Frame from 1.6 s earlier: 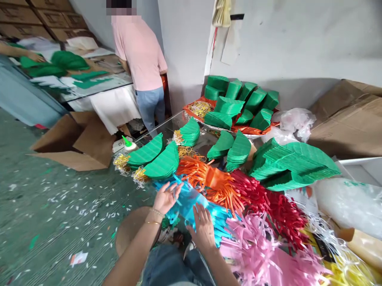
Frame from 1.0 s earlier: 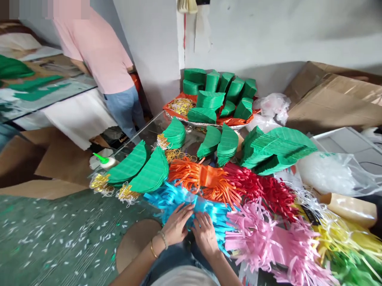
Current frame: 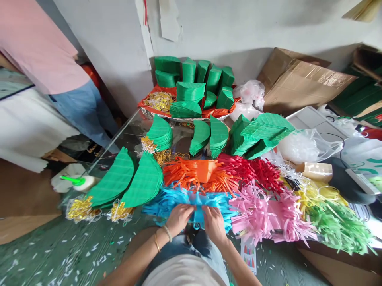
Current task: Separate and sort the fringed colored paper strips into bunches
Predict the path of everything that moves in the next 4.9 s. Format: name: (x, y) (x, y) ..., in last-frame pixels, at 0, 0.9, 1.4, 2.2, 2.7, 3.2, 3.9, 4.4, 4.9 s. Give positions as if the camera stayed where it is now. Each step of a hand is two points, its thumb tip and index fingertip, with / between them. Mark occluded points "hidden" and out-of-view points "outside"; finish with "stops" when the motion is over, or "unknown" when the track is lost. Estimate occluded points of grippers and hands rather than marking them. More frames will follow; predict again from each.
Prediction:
blue fringed paper bunch: (197, 207) (204, 195) (192, 196) (193, 197) (203, 198) (200, 200) (198, 200) (201, 198) (199, 196)
left hand: (190, 211)/(198, 209) (194, 201)/(203, 193) (173, 195)/(178, 192) (182, 185)/(182, 184) (194, 209)/(203, 202) (195, 208)/(202, 204) (191, 196)/(189, 198) (194, 202)/(200, 199) (196, 201)/(202, 200)
right hand: (207, 213)/(200, 208) (208, 199)/(207, 200) (208, 198)/(207, 200) (208, 199)/(207, 200) (211, 199)/(210, 198) (203, 211)/(198, 202) (207, 200)/(207, 203) (206, 197)/(206, 199) (202, 203)/(199, 200)

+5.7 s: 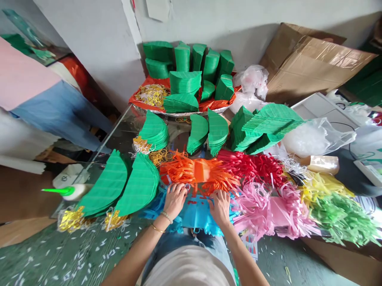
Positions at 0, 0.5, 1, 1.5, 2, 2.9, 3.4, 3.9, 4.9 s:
blue fringed paper bunch: (198, 199) (197, 207) (197, 208) (198, 203) (197, 199) (202, 216) (230, 227) (239, 224) (303, 207)
left hand: (187, 194)/(189, 196) (198, 206)/(196, 203) (198, 204)/(194, 202) (190, 199)/(193, 198) (193, 201)/(197, 201) (190, 239)/(217, 242) (224, 231)/(235, 230) (235, 228)/(239, 224) (303, 210)/(294, 198)
right hand: (210, 198)/(209, 198) (204, 202)/(199, 202) unknown

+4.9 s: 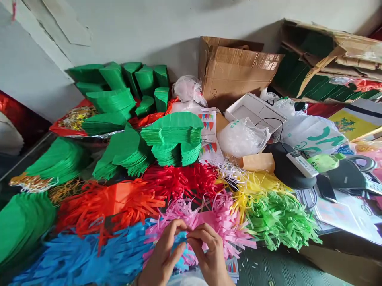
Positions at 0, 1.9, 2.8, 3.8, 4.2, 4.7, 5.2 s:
blue fringed paper bunch: (184, 238) (188, 211) (164, 230) (172, 233) (168, 239) stops
left hand: (183, 242)/(187, 225) (183, 200)/(189, 198) (161, 223)/(166, 225) (157, 238)/(162, 238) (154, 245)/(158, 249) (150, 248)/(153, 251) (152, 249)/(156, 253)
right hand: (190, 239)/(186, 240) (258, 131)/(252, 137) (196, 203)/(190, 198) (166, 234)/(165, 236) (162, 242)/(160, 244) (160, 245)/(160, 245) (164, 243)/(159, 242)

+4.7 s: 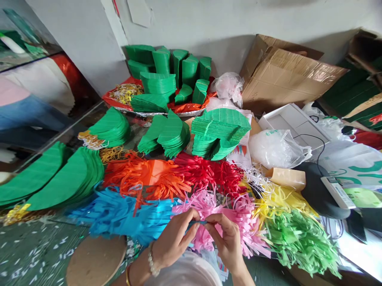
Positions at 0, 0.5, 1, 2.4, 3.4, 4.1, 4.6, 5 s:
blue fringed paper bunch: (200, 222) (202, 222) (204, 225) (238, 171) stops
blue fringed paper bunch: hidden hidden hidden hidden (107, 215) (114, 223) (125, 207) (123, 203)
left hand: (198, 223)/(200, 226) (198, 225)/(201, 228) (214, 225)/(215, 230) (135, 220)/(137, 222) (85, 224)/(96, 213) (114, 225)/(119, 226) (121, 203)/(125, 205) (111, 202)/(122, 197)
right hand: (207, 223)/(206, 223) (211, 223)/(207, 221) (215, 229)/(210, 227) (188, 207)/(186, 207) (120, 233)/(128, 220) (127, 227)/(123, 228) (138, 206)/(139, 208) (141, 203)/(144, 204)

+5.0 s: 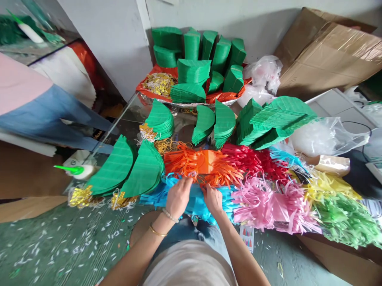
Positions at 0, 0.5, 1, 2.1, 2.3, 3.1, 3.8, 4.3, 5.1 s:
left hand: (188, 187)/(194, 183) (193, 199)/(199, 191) (188, 196)/(196, 190) (188, 184)/(185, 188) (184, 184)/(186, 182) (193, 195)/(199, 193) (192, 197)/(198, 194) (191, 188)/(190, 187) (192, 192)/(197, 193)
right hand: (204, 188)/(205, 189) (203, 199)/(199, 195) (205, 202)/(200, 194) (208, 187)/(209, 190) (208, 186)/(209, 190) (212, 181)/(209, 182) (204, 197)/(198, 194) (206, 191)/(207, 194) (207, 192)/(203, 190)

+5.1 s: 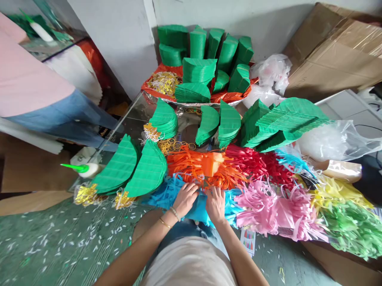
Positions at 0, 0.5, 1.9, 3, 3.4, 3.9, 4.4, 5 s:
blue fringed paper bunch: (202, 193) (201, 193) (201, 192) (193, 193) (276, 208) (313, 205) (310, 212) (286, 206)
left hand: (194, 194)/(199, 195) (198, 194)/(200, 194) (196, 191)/(200, 193) (187, 203)/(208, 200) (268, 202)/(289, 194) (315, 200)/(306, 195) (313, 213)/(307, 212) (290, 203)/(286, 203)
right hand: (209, 195)/(205, 192) (203, 195)/(201, 195) (204, 195)/(201, 197) (223, 202)/(227, 187) (283, 211)/(273, 208) (316, 207)/(307, 208) (314, 211)/(308, 213) (286, 185)/(280, 183)

